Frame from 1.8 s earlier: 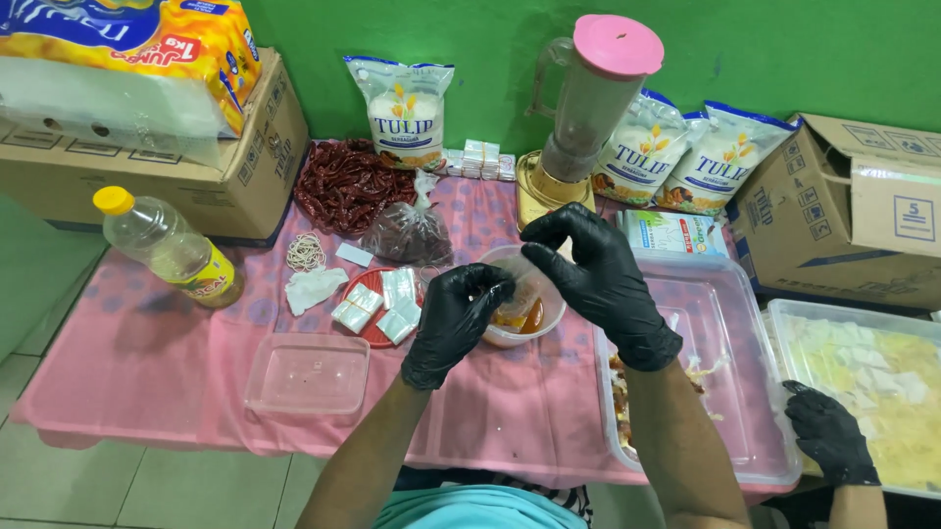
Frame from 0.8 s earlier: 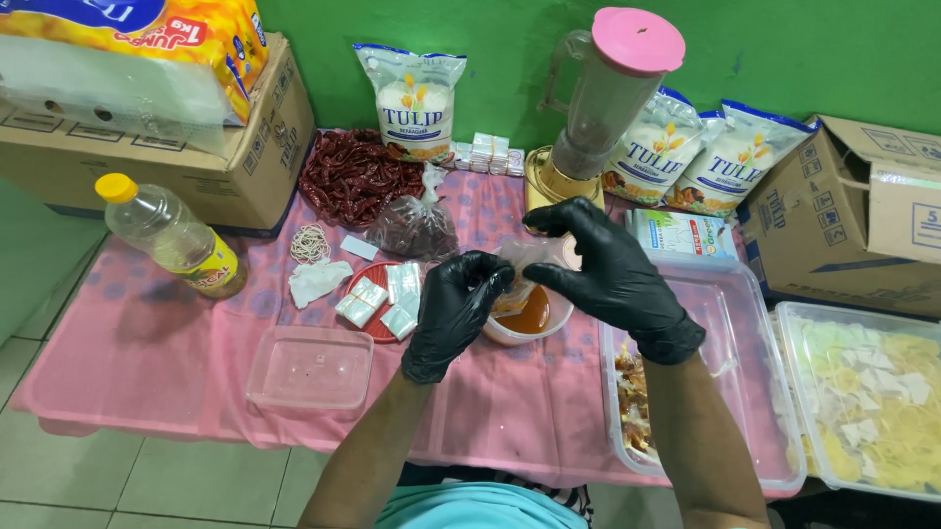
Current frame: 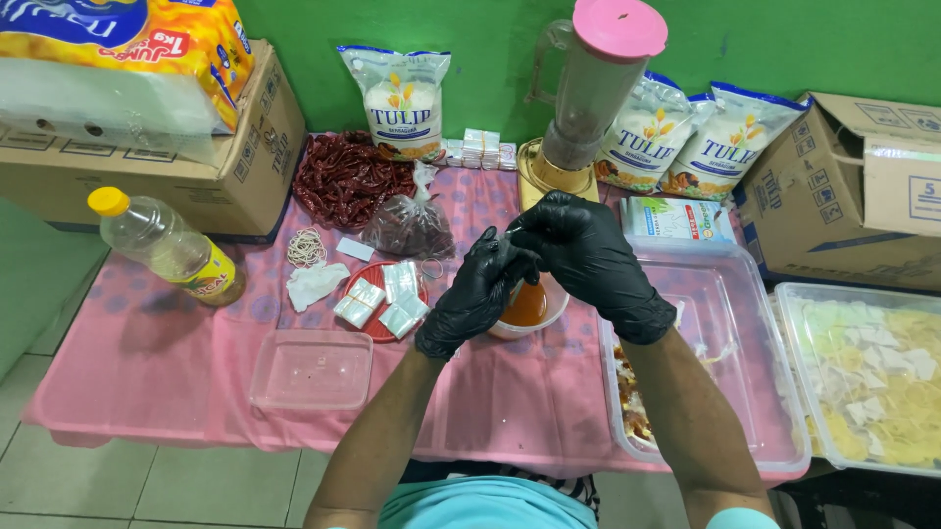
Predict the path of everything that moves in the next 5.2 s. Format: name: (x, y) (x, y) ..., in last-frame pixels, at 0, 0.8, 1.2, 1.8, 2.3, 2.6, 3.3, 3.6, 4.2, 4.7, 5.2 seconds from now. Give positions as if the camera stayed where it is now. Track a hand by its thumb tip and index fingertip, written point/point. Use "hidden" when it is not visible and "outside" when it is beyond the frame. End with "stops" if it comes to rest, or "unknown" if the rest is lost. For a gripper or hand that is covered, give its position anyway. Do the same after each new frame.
small clear plastic bag of orange sauce: (510, 267) (525, 280) (525, 265) (522, 265) (516, 266) (513, 275) (527, 289) (513, 281) (527, 286) (523, 278) (524, 295)
left hand: (537, 262)/(540, 250) (526, 270)/(532, 247) (530, 296)/(527, 275) (514, 276)/(526, 288) (516, 286)/(519, 304) (504, 288)/(524, 284) (531, 299)/(526, 300) (506, 283)/(523, 295) (527, 303)/(516, 312) (503, 288)/(497, 307) (529, 304)/(520, 313)
right hand: (513, 236)/(512, 229) (524, 237)/(520, 235) (532, 234)/(530, 234) (536, 240)/(534, 240) (536, 256)/(529, 219) (531, 286)/(516, 268) (553, 277)/(553, 282) (531, 284)/(533, 265) (537, 272)/(526, 265) (547, 279)/(547, 287) (548, 287)/(529, 278)

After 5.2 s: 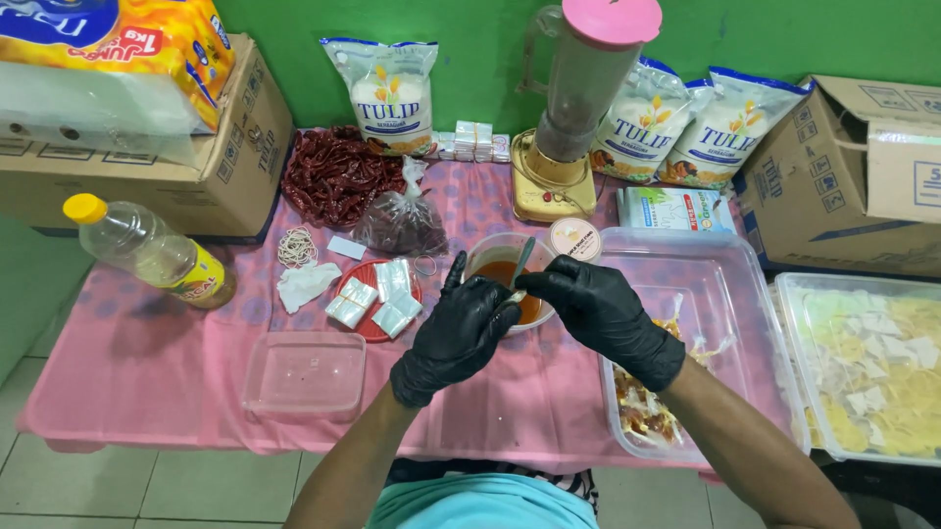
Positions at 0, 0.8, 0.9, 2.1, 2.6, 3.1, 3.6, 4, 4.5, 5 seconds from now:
small clear plastic bag of orange sauce: (516, 297) (512, 298) (511, 311) (514, 298) (526, 331) (529, 341) (527, 341) (534, 321) (540, 306) (515, 288)
left hand: (521, 307)/(511, 315) (508, 301)/(504, 314) (510, 306)/(501, 317) (490, 300)/(498, 312) (522, 347)/(513, 359) (525, 351)/(519, 357) (520, 344)/(518, 358) (524, 327)/(520, 330) (548, 301)/(538, 294) (517, 274)/(506, 272)
right hand: (540, 288)/(520, 279) (533, 298)/(522, 285) (527, 323)/(516, 301) (567, 321)/(565, 309) (548, 337)/(538, 307) (551, 348)/(531, 327) (548, 346)/(534, 328) (555, 317)/(555, 322) (535, 265)/(533, 259) (511, 297)/(511, 292)

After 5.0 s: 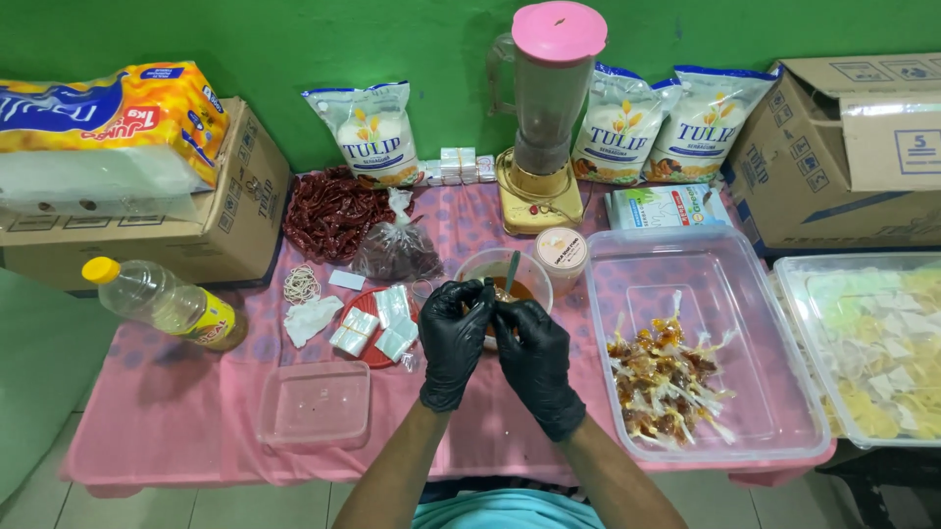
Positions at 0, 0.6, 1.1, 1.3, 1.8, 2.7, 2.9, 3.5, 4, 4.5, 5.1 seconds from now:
small clear plastic bag of orange sauce: (494, 301) (492, 304) (495, 321) (494, 332) (495, 336) (486, 336) (490, 336) (495, 331) (503, 340) (496, 341) (491, 330)
left hand: (494, 287)/(484, 287) (501, 309)/(495, 306) (497, 330)/(490, 327) (493, 329)/(487, 331) (495, 334)/(490, 330) (478, 329)/(480, 326) (483, 328)/(481, 325) (488, 327)/(487, 313) (499, 331)/(494, 326) (503, 328)/(491, 324) (498, 319)/(487, 312)
right hand: (492, 310)/(491, 305) (499, 308)/(497, 312) (495, 324)/(495, 325) (517, 311)/(513, 311) (495, 328)/(495, 321) (493, 332)/(493, 318) (498, 327)/(494, 318) (511, 314)/(506, 311) (509, 315)/(505, 319) (509, 313)/(507, 318) (513, 317)/(513, 266)

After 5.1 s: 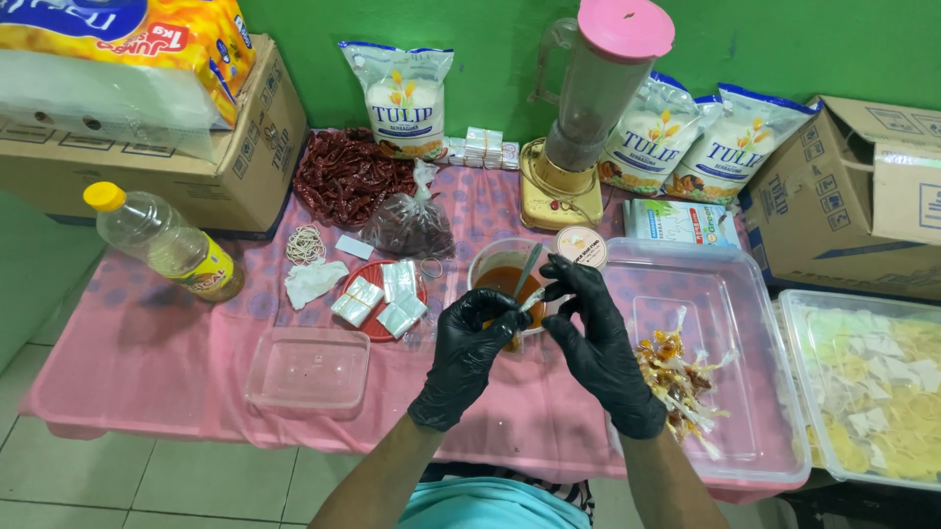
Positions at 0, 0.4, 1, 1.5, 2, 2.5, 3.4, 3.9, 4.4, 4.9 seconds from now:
small clear plastic bag of orange sauce: (519, 319) (513, 326) (510, 326) (524, 321) (537, 333) (530, 332) (523, 339) (522, 357) (535, 354) (528, 344)
left hand: (524, 309)/(515, 300) (532, 323)/(520, 312) (529, 323)/(519, 306) (528, 310)/(532, 305) (532, 323)/(535, 316) (528, 313)/(531, 307) (531, 340)/(525, 327) (542, 356)/(535, 330) (535, 345)/(530, 340) (536, 341)/(531, 330)
right hand: (547, 309)/(555, 257) (530, 309)/(529, 311) (533, 295)/(530, 305) (537, 298)/(531, 305) (542, 302)/(536, 310) (542, 301)/(535, 307) (538, 333)/(537, 319) (540, 328)/(533, 329) (539, 328)/(532, 330) (539, 317)/(531, 320)

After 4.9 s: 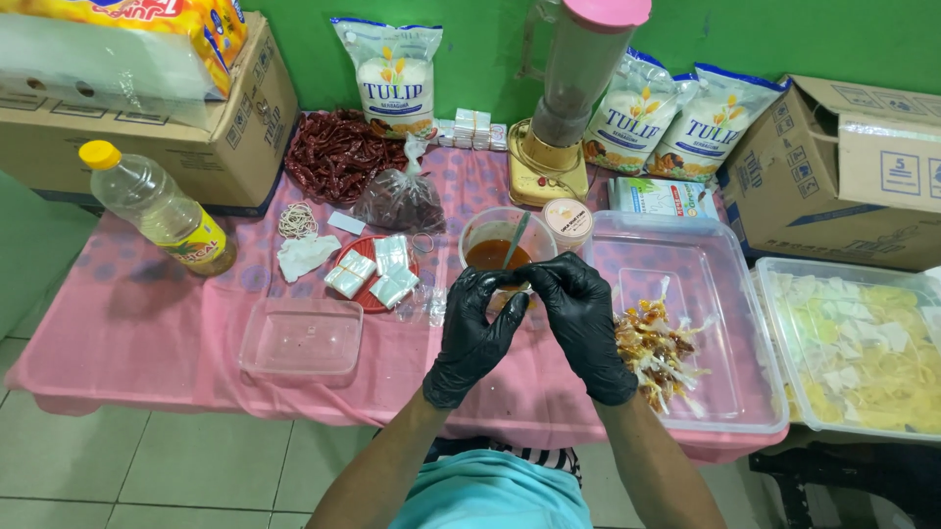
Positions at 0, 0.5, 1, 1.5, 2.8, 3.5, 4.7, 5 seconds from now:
small clear plastic bag of orange sauce: (519, 294) (511, 297) (542, 308) (708, 360) hidden hidden hidden hidden
empty small clear plastic bag: (423, 306) (423, 306) (423, 306) (423, 306) (428, 304) (471, 316) (504, 302) (498, 296)
left hand: (526, 291)/(521, 282) (527, 297)/(526, 291) (564, 313)/(556, 293) (415, 293)/(412, 275) (365, 243)/(360, 247) (467, 299)/(474, 291) (501, 259)/(494, 260) (479, 254)/(490, 268)
right hand: (529, 266)/(522, 270) (534, 270)/(527, 277) (562, 284)/(555, 285) (730, 358)/(727, 347) (434, 330)/(439, 295) (484, 314)/(473, 312) (512, 306)/(505, 307) (530, 300)/(515, 323)

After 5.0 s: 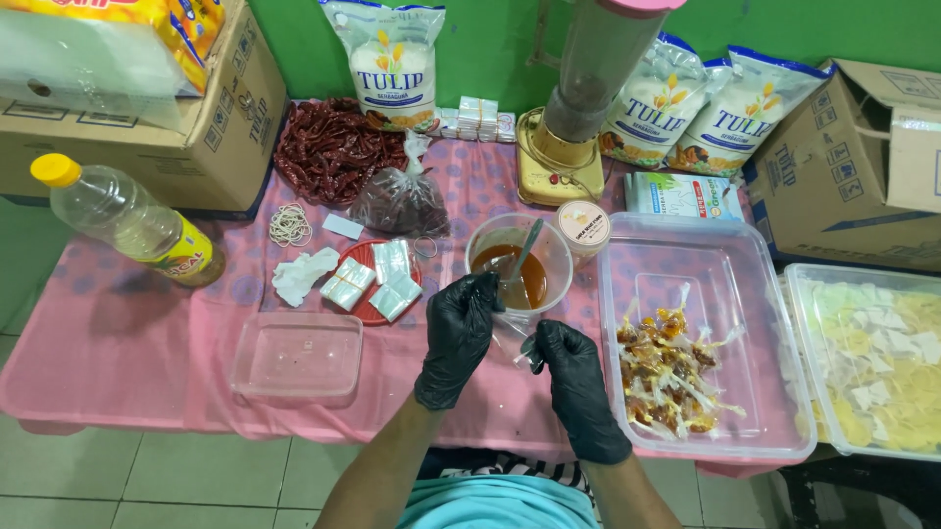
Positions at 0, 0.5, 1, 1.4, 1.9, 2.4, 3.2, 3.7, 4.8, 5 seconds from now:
empty small clear plastic bag: (512, 329) (518, 300) (525, 286) (537, 300) (553, 289) (551, 302) (552, 302) (547, 312) (549, 327) (552, 317)
left hand: (490, 279)/(502, 293) (484, 263)/(486, 267) (477, 257)/(476, 272) (507, 259)/(506, 262) (534, 268)/(531, 267) (520, 249)/(529, 261) (537, 257)/(537, 246) (530, 254)/(533, 258) (551, 284)/(548, 279) (533, 279)/(531, 276)
right hand: (545, 327)/(528, 350) (552, 298)/(551, 297) (577, 293)/(568, 282) (592, 279)/(559, 263) (567, 246)/(555, 261) (563, 241)/(552, 254) (549, 253)/(543, 265) (559, 251)/(552, 266) (562, 246)/(547, 274) (584, 255)/(560, 238)

